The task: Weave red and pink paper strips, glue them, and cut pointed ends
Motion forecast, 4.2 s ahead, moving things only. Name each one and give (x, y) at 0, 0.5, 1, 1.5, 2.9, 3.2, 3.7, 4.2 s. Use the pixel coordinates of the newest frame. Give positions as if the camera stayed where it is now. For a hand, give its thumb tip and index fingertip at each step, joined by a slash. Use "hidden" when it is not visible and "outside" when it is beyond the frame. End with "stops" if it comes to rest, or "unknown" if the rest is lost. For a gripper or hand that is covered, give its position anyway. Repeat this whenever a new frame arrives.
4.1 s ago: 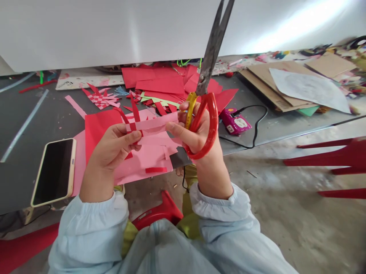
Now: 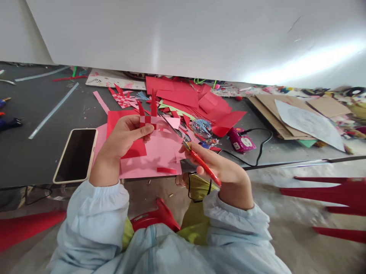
scissors with red and yellow handles: (186, 145) (189, 142) (183, 146) (174, 144) (167, 138) stops
woven red and pink paper piece: (148, 121) (142, 110) (135, 105) (134, 107) (144, 112) stops
left hand: (155, 127)/(153, 128) (149, 112)/(143, 115) (144, 107)/(138, 109) (145, 109)/(139, 111) (154, 112)/(152, 119) (154, 113)/(152, 119) stops
right hand: (194, 172)/(182, 157) (201, 168)/(180, 153) (206, 175)/(183, 165) (189, 173)/(173, 162) (169, 167)/(157, 155) (173, 165)/(157, 156) (168, 159)/(163, 160) (168, 157)/(168, 160)

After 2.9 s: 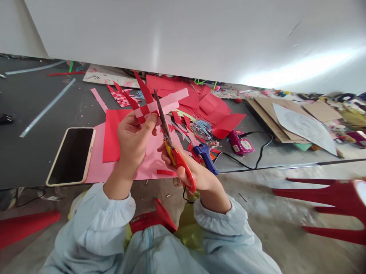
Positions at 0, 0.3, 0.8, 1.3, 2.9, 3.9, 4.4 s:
scissors with red and yellow handles: (169, 140) (168, 139) (168, 138) (168, 139) (199, 123) (216, 108) (214, 110)
woven red and pink paper piece: (146, 113) (146, 113) (145, 113) (146, 114) (149, 114) (175, 134) (173, 131)
left hand: (157, 113)/(154, 120) (156, 114)/(155, 120) (157, 113)/(155, 119) (159, 115)/(154, 120) (160, 115)/(153, 121) (184, 142)/(174, 138) (177, 126)/(169, 130)
right hand: (171, 172)/(158, 157) (176, 169)/(158, 159) (170, 162)/(164, 163) (170, 160)/(169, 163) (205, 143)/(183, 141) (188, 123)/(194, 123) (194, 119)/(197, 122)

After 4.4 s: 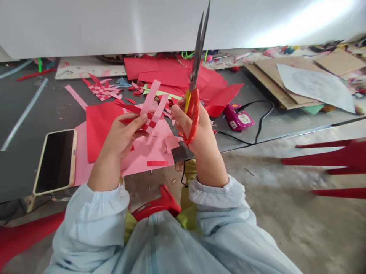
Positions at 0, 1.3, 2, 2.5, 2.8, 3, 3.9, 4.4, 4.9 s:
scissors with red and yellow handles: (192, 88) (204, 82) (201, 87) (177, 102) (166, 108) (162, 117) (145, 133) (146, 129) (144, 129)
woven red and pink paper piece: (149, 121) (152, 125) (152, 136) (127, 120) (119, 116) (116, 116) (119, 117) (123, 118) (124, 118)
left hand: (151, 114)/(146, 120) (120, 96)/(153, 118) (162, 135)/(153, 131) (126, 104)/(126, 108) (115, 100)/(117, 104) (110, 99)/(109, 105) (114, 99)/(111, 109) (118, 101)/(117, 109) (120, 100)/(117, 110)
right hand: (169, 103)/(178, 106) (171, 105)/(186, 100) (169, 117)/(182, 107) (178, 112)/(165, 119) (170, 119)/(155, 127) (167, 131)/(152, 138) (141, 145)/(151, 150) (144, 143)/(150, 149) unknown

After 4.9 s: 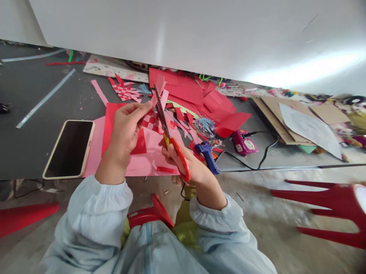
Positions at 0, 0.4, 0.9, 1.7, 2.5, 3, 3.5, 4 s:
scissors with red and yellow handles: (167, 133) (166, 133) (165, 130) hidden (165, 132) (176, 126) (200, 114) (210, 112)
woven red and pink paper piece: (152, 119) (154, 120) (156, 121) (156, 121) (157, 122) (159, 121) (157, 120) (158, 132)
small pink paper offcut: hidden hidden hidden hidden hidden (174, 83) (204, 71) (220, 75)
left hand: (153, 102)/(148, 110) (158, 103)/(153, 113) (163, 103)/(156, 116) (163, 105)/(154, 114) (163, 104)/(156, 115) (161, 106)/(154, 113) (158, 104)/(151, 111) (167, 119)/(158, 122)

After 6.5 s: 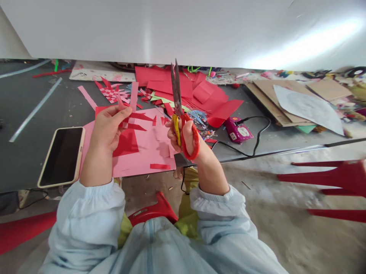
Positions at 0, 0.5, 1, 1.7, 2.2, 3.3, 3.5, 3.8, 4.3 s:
scissors with red and yellow handles: (178, 111) (158, 131) (156, 131) (156, 130) (156, 128) (154, 129) (154, 129) (154, 130) (166, 122)
woven red and pink paper piece: (127, 119) (127, 119) (129, 120) (134, 122) (134, 122) (136, 125) stops
left hand: (133, 110)/(128, 110) (133, 109)/(127, 111) (132, 107)/(130, 111) (139, 112)/(134, 118) (139, 112)/(134, 119) (140, 114)/(136, 119) (141, 114)/(136, 120) (140, 115)/(133, 122) (145, 118)/(138, 122)
right hand: (182, 120)/(169, 129) (159, 144)/(155, 149) (158, 148)/(149, 150) (162, 147)/(154, 150) (159, 146)/(152, 149) (156, 142)/(160, 153) (155, 142)/(159, 153) (152, 143)/(155, 153) (163, 131)/(163, 145)

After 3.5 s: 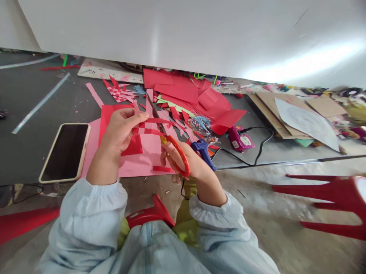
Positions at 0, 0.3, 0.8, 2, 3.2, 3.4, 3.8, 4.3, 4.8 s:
scissors with red and yellow handles: (162, 131) (162, 132) (174, 125) (188, 112) (188, 115) (189, 116) (191, 114) (193, 114) (185, 120)
woven red and pink paper piece: (145, 126) (145, 126) (146, 126) (159, 144) (149, 127) (149, 127) (149, 127) (147, 126) (134, 153)
small pink paper offcut: hidden hidden (166, 89) (190, 70) (188, 81) (190, 81) (192, 80) (195, 80) (180, 83)
left hand: (151, 115)/(145, 120) (150, 116)/(142, 122) (154, 119)/(147, 122) (164, 148)/(159, 145) (144, 123)/(144, 116) (144, 124)/(144, 117) (145, 125)/(144, 118) (139, 119)/(140, 118) (140, 130)/(139, 136)
right hand: (163, 144)/(164, 155) (160, 144)/(161, 155) (171, 134)/(168, 147) (167, 136)/(180, 130) (173, 137)/(179, 133) (173, 137)/(180, 133) (174, 136)/(181, 131) (177, 135)/(183, 131) (173, 140)/(180, 135)

